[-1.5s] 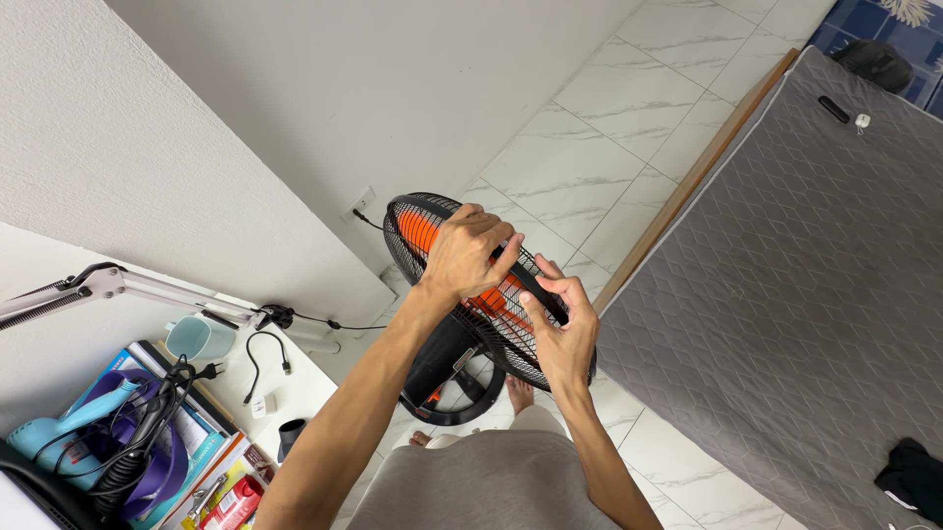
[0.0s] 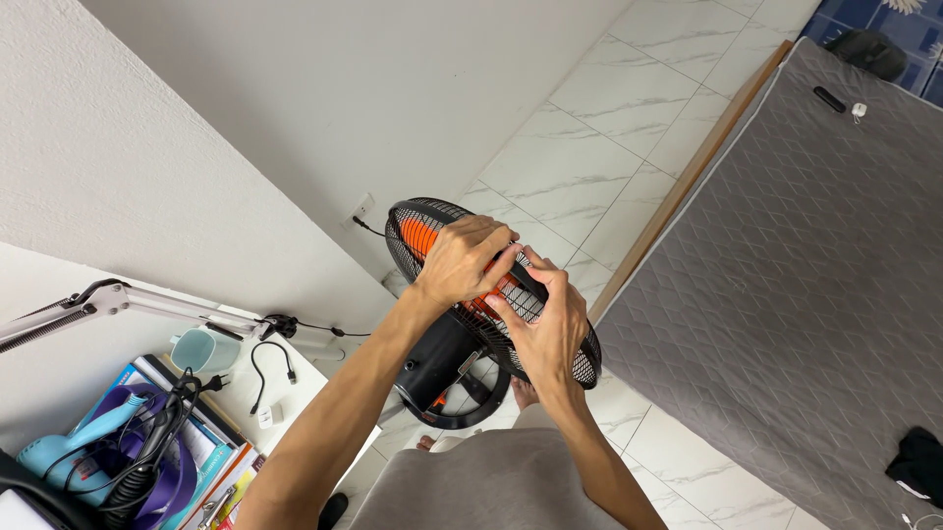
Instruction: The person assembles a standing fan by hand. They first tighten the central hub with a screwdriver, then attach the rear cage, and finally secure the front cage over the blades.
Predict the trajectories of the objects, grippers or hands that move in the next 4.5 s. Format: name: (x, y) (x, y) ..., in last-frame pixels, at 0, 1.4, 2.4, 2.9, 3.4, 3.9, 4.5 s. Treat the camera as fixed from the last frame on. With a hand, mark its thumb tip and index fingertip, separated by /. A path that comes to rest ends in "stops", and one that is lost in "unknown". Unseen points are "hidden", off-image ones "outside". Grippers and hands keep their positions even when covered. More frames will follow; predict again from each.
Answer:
black standing fan with orange blades: (464, 319) (473, 319) (489, 310) (483, 307) (483, 310) (485, 314) (502, 313)
round black wire front fan cage: (507, 283) (510, 284) (523, 274) (516, 275) (517, 278) (520, 284) (533, 278)
left hand: (517, 249)/(506, 243) (523, 249)/(515, 245) (521, 245)/(505, 246) (527, 255)/(517, 250) (530, 246)/(521, 245) (537, 264)/(522, 254) (531, 267)/(531, 255)
right hand: (488, 297)/(532, 273) (581, 354)/(594, 332) (549, 365)/(601, 311) (516, 324)/(556, 292) (527, 316)/(556, 301) (499, 336)/(566, 265) (510, 323)/(567, 293)

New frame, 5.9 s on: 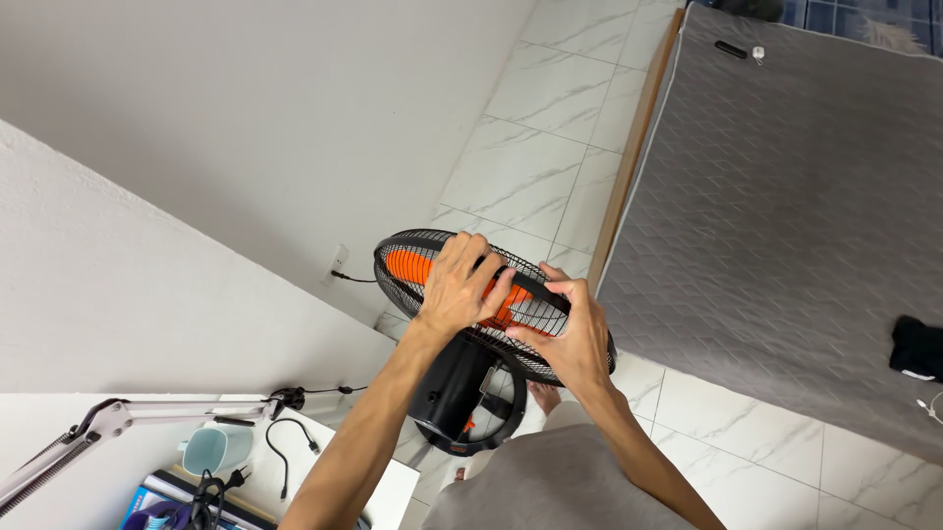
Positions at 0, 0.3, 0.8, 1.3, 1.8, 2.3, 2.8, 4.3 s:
left hand: (511, 270)/(499, 262) (501, 269)/(490, 253) (455, 227)/(448, 245) (455, 227)/(445, 252) (458, 235)/(449, 259) (461, 237)/(449, 260) (464, 231)/(454, 250) (478, 232)/(465, 245)
right hand: (507, 330)/(551, 288) (562, 305)/(574, 296) (594, 288)/(588, 302) (602, 290)/(589, 306) (561, 276)/(560, 284) (564, 276)/(561, 282) (501, 261)/(516, 265) (501, 234)/(510, 246)

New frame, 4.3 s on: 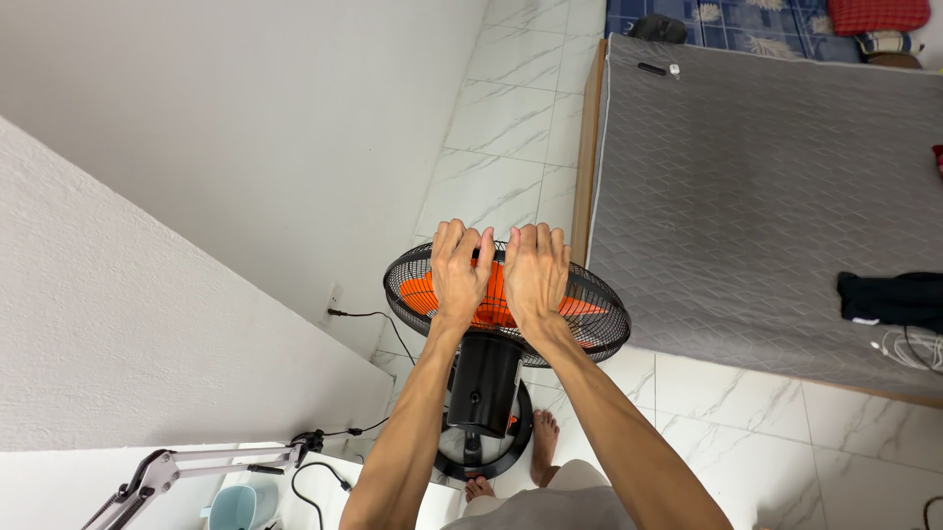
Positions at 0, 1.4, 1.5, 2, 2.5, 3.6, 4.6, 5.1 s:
left hand: (492, 232)/(482, 246) (530, 289)/(474, 262) (531, 285)/(471, 265) (627, 249)/(530, 277) (595, 236)/(524, 270) (562, 225)/(532, 275) (530, 216)/(517, 267) (521, 215)/(526, 240)
right hand: (512, 233)/(520, 245) (597, 278)/(572, 255) (610, 287)/(578, 252) (633, 268)/(574, 224) (567, 244)/(531, 254) (532, 218)/(504, 259) (518, 212)/(490, 249) (503, 212)/(483, 230)

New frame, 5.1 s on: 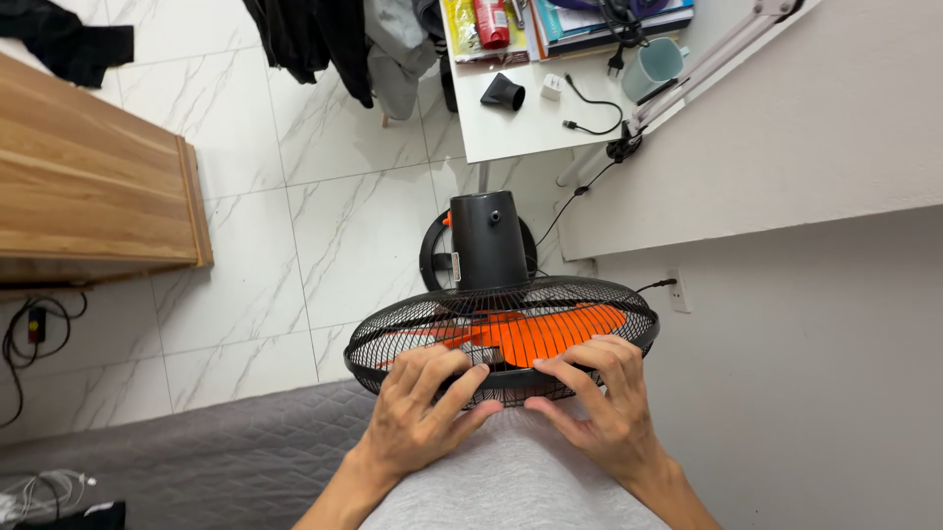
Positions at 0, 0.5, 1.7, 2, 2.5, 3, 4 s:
black standing fan with orange blades: (495, 302) (484, 300) (488, 295) (498, 294) (521, 297) (530, 276) (549, 281)
left hand: (501, 405)/(484, 366) (475, 392)/(455, 370) (355, 335)/(373, 323) (355, 333)/(367, 328) (631, 403)/(624, 324) (623, 375)/(632, 317) (622, 389)/(632, 335)
right hand: (527, 404)/(544, 365) (572, 368)/(584, 349) (622, 280)/(593, 276) (616, 288)/(587, 283) (576, 298)/(550, 290) (564, 303)/(539, 294) (576, 314)/(552, 304)

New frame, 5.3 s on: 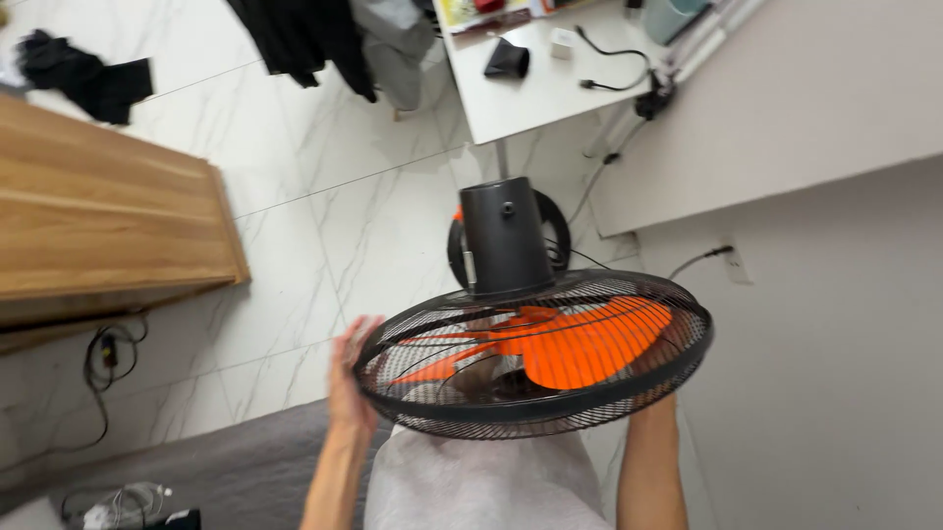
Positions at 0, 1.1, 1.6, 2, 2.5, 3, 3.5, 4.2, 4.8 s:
black standing fan with orange blades: (516, 300) (510, 312) (501, 313) (472, 327) stops
round black wire front fan cage: (533, 375) (535, 383) (540, 411) (563, 442) (548, 438) (514, 377) (534, 432) outside outside
left hand: (337, 337)/(367, 319) (363, 361)/(375, 362) (355, 398)/(364, 403) (352, 446)/(381, 459) (310, 459)/(342, 476) (342, 412)/(359, 436) (282, 473)/(323, 430) outside outside
right hand: (681, 308)/(656, 294) (673, 313)/(651, 298) (694, 326)/(674, 311) (720, 335)/(694, 324) (736, 357)/(714, 369) (812, 280)/(805, 345) (818, 298)/(801, 353) (738, 387)/(770, 433) outside

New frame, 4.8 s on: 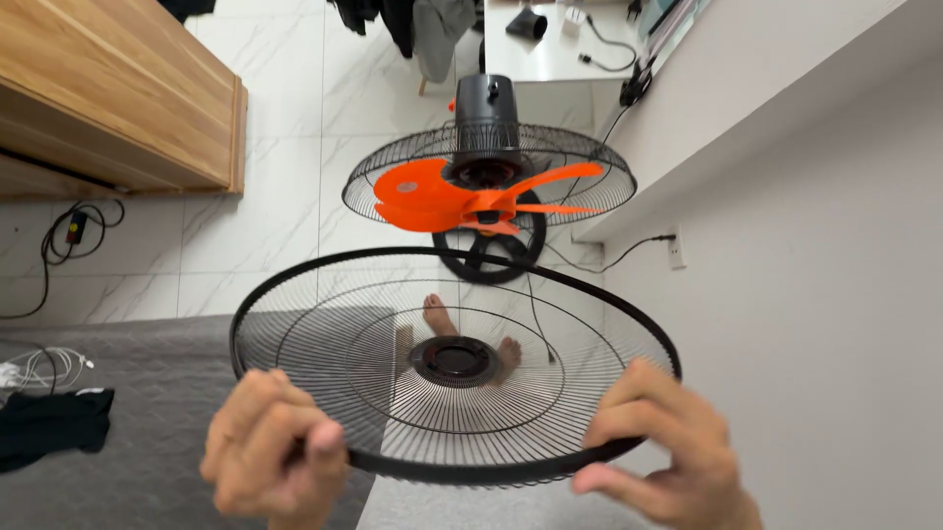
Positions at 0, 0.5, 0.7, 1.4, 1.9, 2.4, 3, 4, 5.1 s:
round black wire front fan cage: (455, 362) (455, 366) (455, 371) (421, 390) (429, 380) (444, 378) (423, 376) (400, 344) (409, 282)
left hand: (335, 420)/(319, 426) (353, 447)/(352, 451) (352, 449)/(357, 448) (273, 479)/(267, 484) (267, 508)/(262, 500) (329, 492)/(312, 478) (358, 515)/(329, 495) (477, 487)/(420, 475) (445, 323)/(382, 365)
right hand: (571, 490)/(597, 432) (526, 508)/(561, 468) (528, 505)/(558, 472) (501, 288)/(516, 293) (492, 287)/(511, 281) (496, 296)/(514, 291) (519, 313)/(539, 315) (536, 329)/(553, 315) (548, 270)/(559, 233)

